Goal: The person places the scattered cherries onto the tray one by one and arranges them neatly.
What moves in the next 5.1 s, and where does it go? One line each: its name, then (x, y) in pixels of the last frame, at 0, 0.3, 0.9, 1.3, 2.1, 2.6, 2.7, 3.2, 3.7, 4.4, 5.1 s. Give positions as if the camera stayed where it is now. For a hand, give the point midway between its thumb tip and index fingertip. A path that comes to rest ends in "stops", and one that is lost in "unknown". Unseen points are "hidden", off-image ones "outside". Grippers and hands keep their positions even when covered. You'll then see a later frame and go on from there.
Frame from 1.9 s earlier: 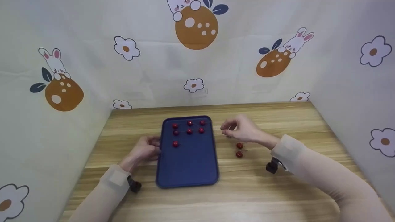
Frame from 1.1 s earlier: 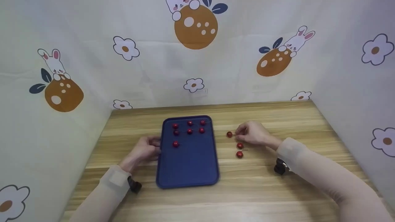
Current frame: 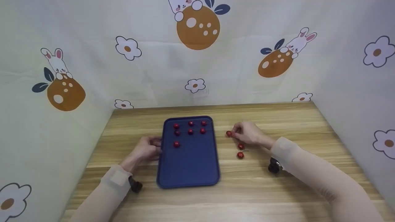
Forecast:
red cherry: (229, 134) (228, 133) (218, 133) (209, 136) (193, 140) (191, 142) stops
right hand: (231, 137) (229, 136) (222, 135) (213, 138) (197, 142) (195, 144) (195, 144) (194, 144) (196, 140) (216, 133) (237, 138)

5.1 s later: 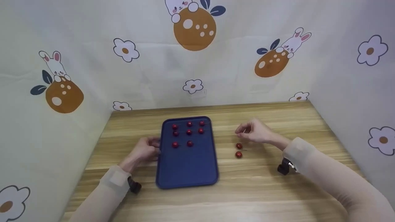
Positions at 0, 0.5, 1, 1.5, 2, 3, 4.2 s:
red cherry: (239, 146) (239, 146) (239, 146) (239, 146) (237, 143) (230, 136) (203, 140)
right hand: (235, 137) (243, 144) (240, 146) (240, 146) (239, 146) (234, 140) (207, 142)

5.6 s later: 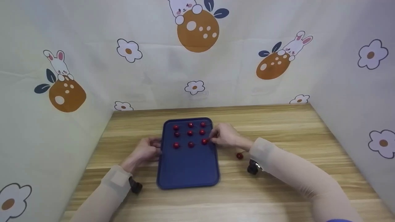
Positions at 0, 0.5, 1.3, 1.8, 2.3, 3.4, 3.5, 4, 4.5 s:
red cherry: (239, 156) (239, 156) (239, 156) (239, 156) (239, 156) (232, 145) (229, 145) (213, 147) (192, 153)
right hand: (208, 141) (216, 141) (239, 145) (242, 154) (240, 155) (235, 149) (233, 148) (216, 149) (197, 155)

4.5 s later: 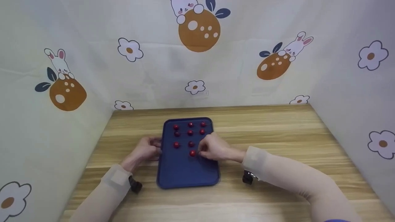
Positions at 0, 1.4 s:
red cherry: (193, 153) (176, 159)
right hand: (198, 155) (181, 160)

